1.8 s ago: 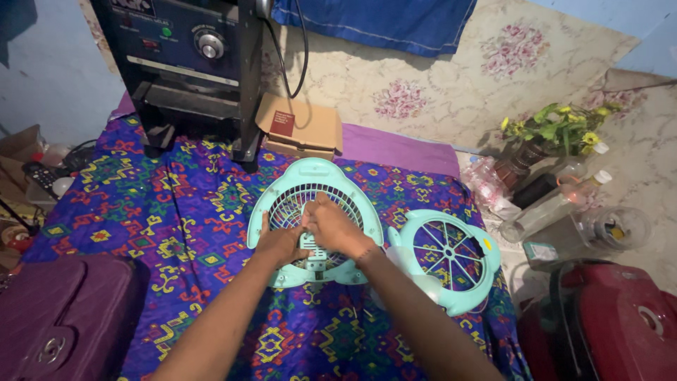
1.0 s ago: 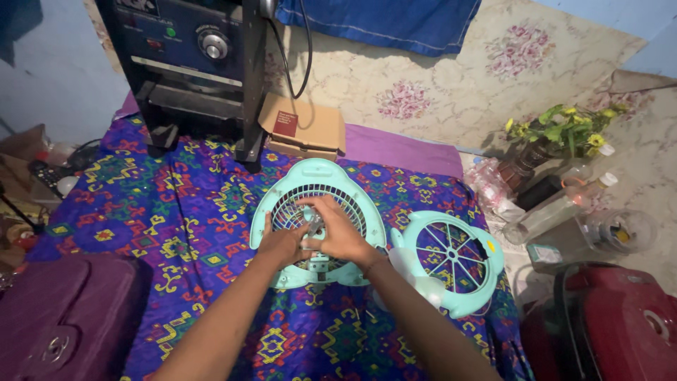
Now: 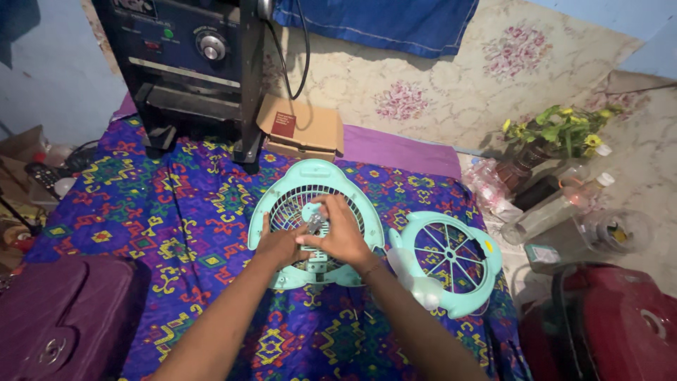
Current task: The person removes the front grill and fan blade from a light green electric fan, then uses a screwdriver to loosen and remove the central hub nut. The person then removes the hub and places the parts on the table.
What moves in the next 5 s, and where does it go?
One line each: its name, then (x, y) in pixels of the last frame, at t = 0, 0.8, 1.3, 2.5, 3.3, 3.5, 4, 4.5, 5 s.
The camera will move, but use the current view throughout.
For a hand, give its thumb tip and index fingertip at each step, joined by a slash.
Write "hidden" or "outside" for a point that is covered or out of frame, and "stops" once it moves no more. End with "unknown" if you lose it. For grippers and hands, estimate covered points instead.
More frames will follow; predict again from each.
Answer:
screwdriver with clear and green handle: (317, 218) (315, 220) (314, 220) (312, 220) (330, 209) (354, 188) (341, 187) (337, 190) (334, 227)
right hand: (304, 240)/(316, 207) (312, 237)/(311, 204) (308, 239)/(315, 212) (308, 235)/(306, 209) (322, 212)/(326, 206) (348, 181)/(354, 180) (337, 183)/(340, 181) (334, 184)/(339, 184) (322, 242)/(336, 239)

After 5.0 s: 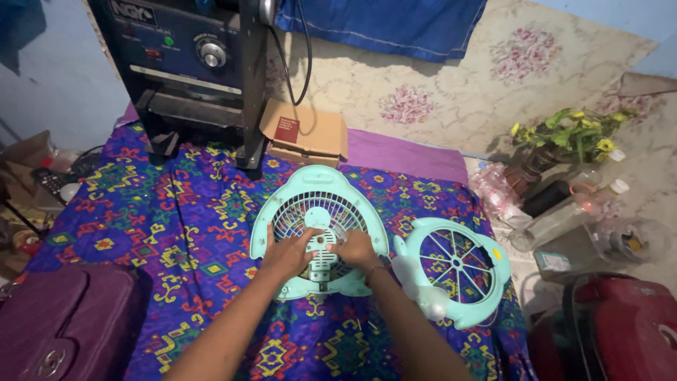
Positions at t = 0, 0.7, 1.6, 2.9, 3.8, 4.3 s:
light green slotted motor cover: (319, 242) (320, 241) (344, 189) (423, 205) (420, 213) (413, 215)
screwdriver with clear and green handle: (340, 233) (341, 232) (384, 200) (456, 220) (439, 222) (440, 215)
left hand: (317, 256)/(320, 231) (315, 252)/(305, 227) (333, 203)/(328, 173) (403, 224)/(403, 200) (403, 227)/(405, 206) (366, 199)/(368, 176)
right hand: (326, 248)/(341, 245) (328, 245)/(340, 245) (361, 203)/(361, 195) (437, 215)/(436, 216) (424, 219)/(430, 229) (427, 213)/(431, 223)

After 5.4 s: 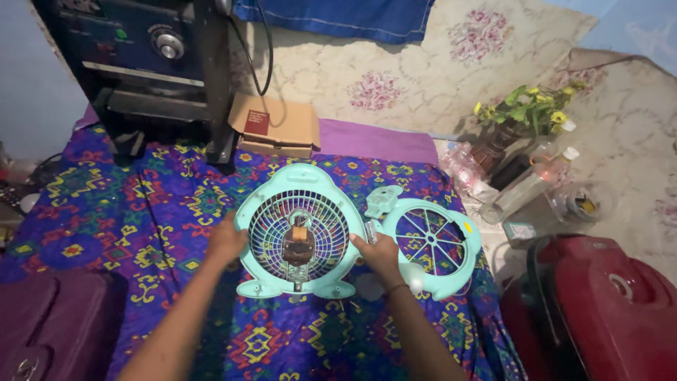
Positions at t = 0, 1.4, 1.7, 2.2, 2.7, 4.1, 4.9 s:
screwdriver with clear and green handle: (370, 233) (347, 233) (342, 231) (334, 229) (332, 225) (332, 224) (320, 228)
left hand: (245, 230)/(237, 209) (296, 255)/(295, 241) stops
right hand: (354, 236)/(361, 246) (339, 229)/(340, 239) (335, 227)/(338, 234) (321, 229)/(334, 235) (322, 224)/(334, 226) (324, 224)/(336, 232) (318, 229)/(319, 226)

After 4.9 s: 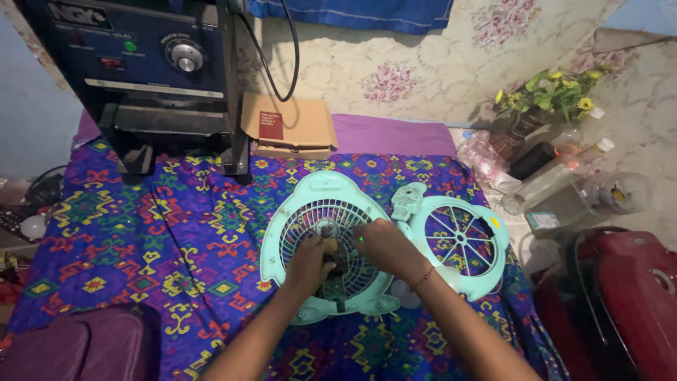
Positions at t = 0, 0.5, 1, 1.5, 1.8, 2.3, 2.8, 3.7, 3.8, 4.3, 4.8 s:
right hand: (356, 242)/(356, 238) (363, 238)/(373, 238) (355, 249)/(361, 244) (355, 245)/(365, 235) (355, 251)/(368, 240) (359, 249)/(366, 243) (363, 246)/(371, 239) stops

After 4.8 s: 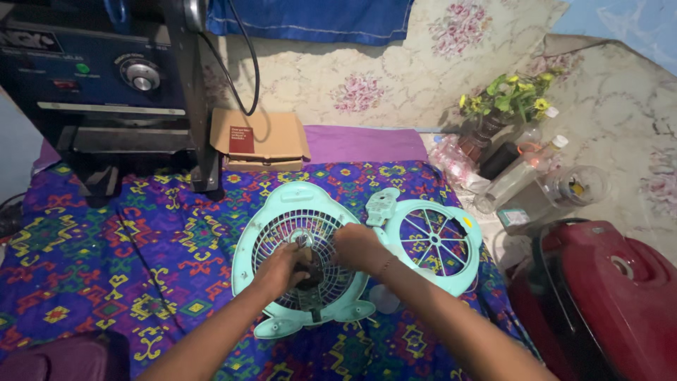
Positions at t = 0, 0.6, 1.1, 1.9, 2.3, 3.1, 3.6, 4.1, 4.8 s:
screwdriver with clear and green handle: (331, 251) (317, 248) (321, 247) (318, 252) (332, 246) (319, 243) (332, 256) stops
right hand: (337, 257)/(347, 249) (330, 260)/(329, 256) (334, 258)/(336, 252) (331, 260)/(333, 258) (331, 251)/(339, 248) (338, 262)/(327, 250) (335, 264)/(340, 250) (338, 253)/(347, 243) (338, 259)/(343, 259)

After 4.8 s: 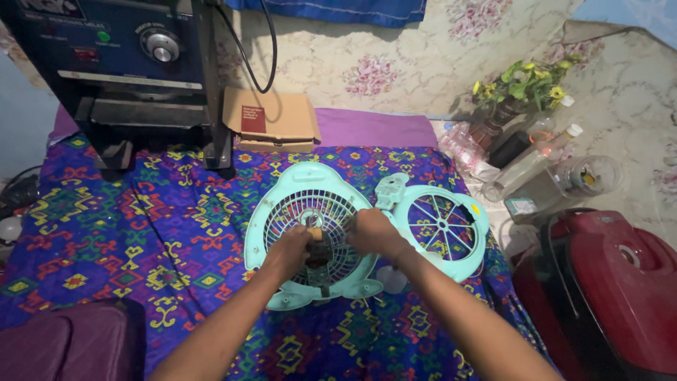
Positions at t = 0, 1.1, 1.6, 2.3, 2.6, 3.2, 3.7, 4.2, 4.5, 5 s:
light green fan body with rear grille and motor: (313, 234) (317, 235) (328, 231) (320, 231) (318, 229) (320, 232) (321, 228) (318, 229) (318, 230) (320, 222)
screwdriver with clear and green handle: (345, 232) (360, 236) (341, 222) (350, 227) hidden hidden hidden hidden hidden hidden
left hand: (305, 255)/(307, 242) (272, 236)/(254, 223) (287, 210)/(280, 200) (277, 221)/(269, 192) (300, 250)/(302, 202) (312, 261)/(302, 212) (316, 256)/(303, 198) (312, 257)/(306, 207) (311, 257)/(303, 205) (284, 228)/(270, 179)
right hand: (348, 238)/(353, 238) (358, 240)/(363, 240) (344, 226)/(347, 226) (351, 241)/(345, 225) (326, 263)/(332, 221) (315, 261)/(334, 211) (319, 259)/(329, 209) (321, 258)/(326, 206) (321, 259)/(327, 207) (320, 254)/(319, 219)

